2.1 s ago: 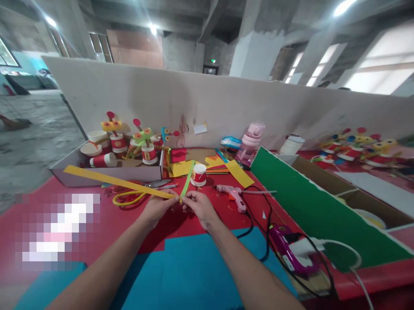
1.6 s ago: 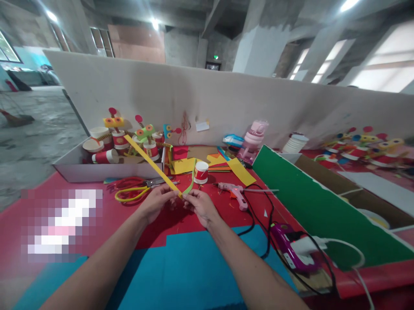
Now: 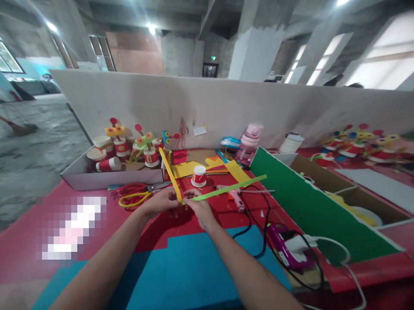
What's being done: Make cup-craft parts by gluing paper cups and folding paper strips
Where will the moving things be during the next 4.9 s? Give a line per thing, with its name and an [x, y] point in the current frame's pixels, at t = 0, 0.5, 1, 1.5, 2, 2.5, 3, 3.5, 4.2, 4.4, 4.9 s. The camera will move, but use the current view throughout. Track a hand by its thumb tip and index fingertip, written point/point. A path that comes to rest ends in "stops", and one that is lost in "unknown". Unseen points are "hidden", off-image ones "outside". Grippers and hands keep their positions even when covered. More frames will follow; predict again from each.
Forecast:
joined yellow and green paper strips: [181, 201] [185, 196] [186, 196] [186, 197] [186, 196] [186, 199] [185, 198] [189, 196] [189, 198] [194, 192] [187, 191]
left hand: [184, 206]/[186, 203] [186, 197]/[183, 198] [187, 195]/[182, 198] [188, 196]/[184, 199] [184, 189]/[184, 198] [186, 198]/[184, 204] [186, 196]/[182, 199] [186, 197]/[190, 198] [182, 198]/[189, 196] [173, 186]/[177, 184] [186, 191]/[187, 198]
right hand: [184, 199]/[185, 195] [187, 196]/[188, 199] [190, 196]/[190, 193] [186, 197]/[189, 197] [187, 195]/[189, 197] [187, 196]/[187, 198] [186, 197]/[187, 200] [190, 195]/[192, 198] [191, 195]/[193, 196] [196, 190]/[196, 191] [190, 191]/[192, 192]

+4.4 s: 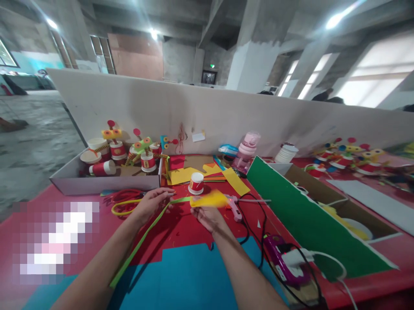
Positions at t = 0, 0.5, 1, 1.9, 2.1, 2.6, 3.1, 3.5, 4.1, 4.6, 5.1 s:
joined yellow and green paper strips: [191, 201] [184, 199] [184, 205] [209, 188] [188, 198] [184, 204] [184, 201] [183, 201] [184, 205] [186, 201] [185, 200]
left hand: [170, 194]/[174, 192] [184, 200]/[184, 207] [184, 207]/[182, 214] [184, 219]/[189, 208] [185, 207]/[186, 204] [184, 204]/[182, 204] [186, 202]/[184, 205] [184, 202]/[181, 206] [185, 203]/[180, 208] [187, 207]/[185, 205] [183, 203]/[183, 205]
right hand: [194, 198]/[194, 199] [187, 200]/[189, 200] [186, 202]/[186, 202] [207, 189]/[209, 190] [189, 199]/[192, 200] [185, 204]/[186, 204] [186, 201]/[188, 203] [187, 202]/[188, 201] [184, 205]/[185, 204] [186, 200]/[187, 202] [185, 201]/[185, 201]

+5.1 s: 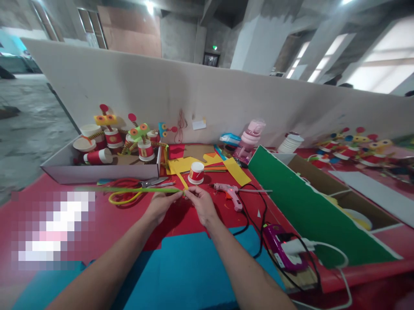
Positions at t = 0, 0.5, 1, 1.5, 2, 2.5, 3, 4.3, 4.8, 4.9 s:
right hand: [185, 191]/[185, 191] [185, 190]/[185, 188] [181, 196]/[182, 193] [185, 192]/[186, 191] [185, 193]/[185, 190] [183, 192]/[183, 193] [186, 189]/[186, 190] [193, 187]/[188, 182] [183, 193]/[183, 192] [182, 194]/[183, 193]

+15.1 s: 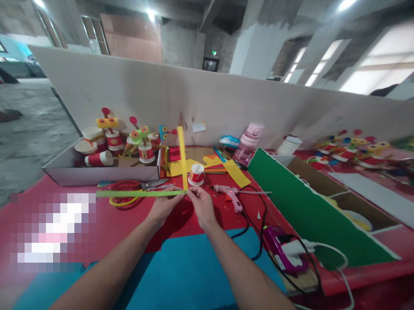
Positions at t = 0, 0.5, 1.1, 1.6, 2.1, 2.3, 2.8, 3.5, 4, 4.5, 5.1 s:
joined yellow and green paper strips: [185, 191] [184, 191] [184, 193] [183, 194] [188, 192] [190, 192] [193, 188] [182, 191] stops
left hand: [185, 194]/[184, 193] [184, 194]/[182, 193] [182, 192]/[181, 195] [183, 194]/[181, 195] [174, 185]/[172, 187] [164, 179]/[161, 181] [129, 166]/[129, 168] [182, 190]/[180, 194] [184, 194]/[181, 197] stops

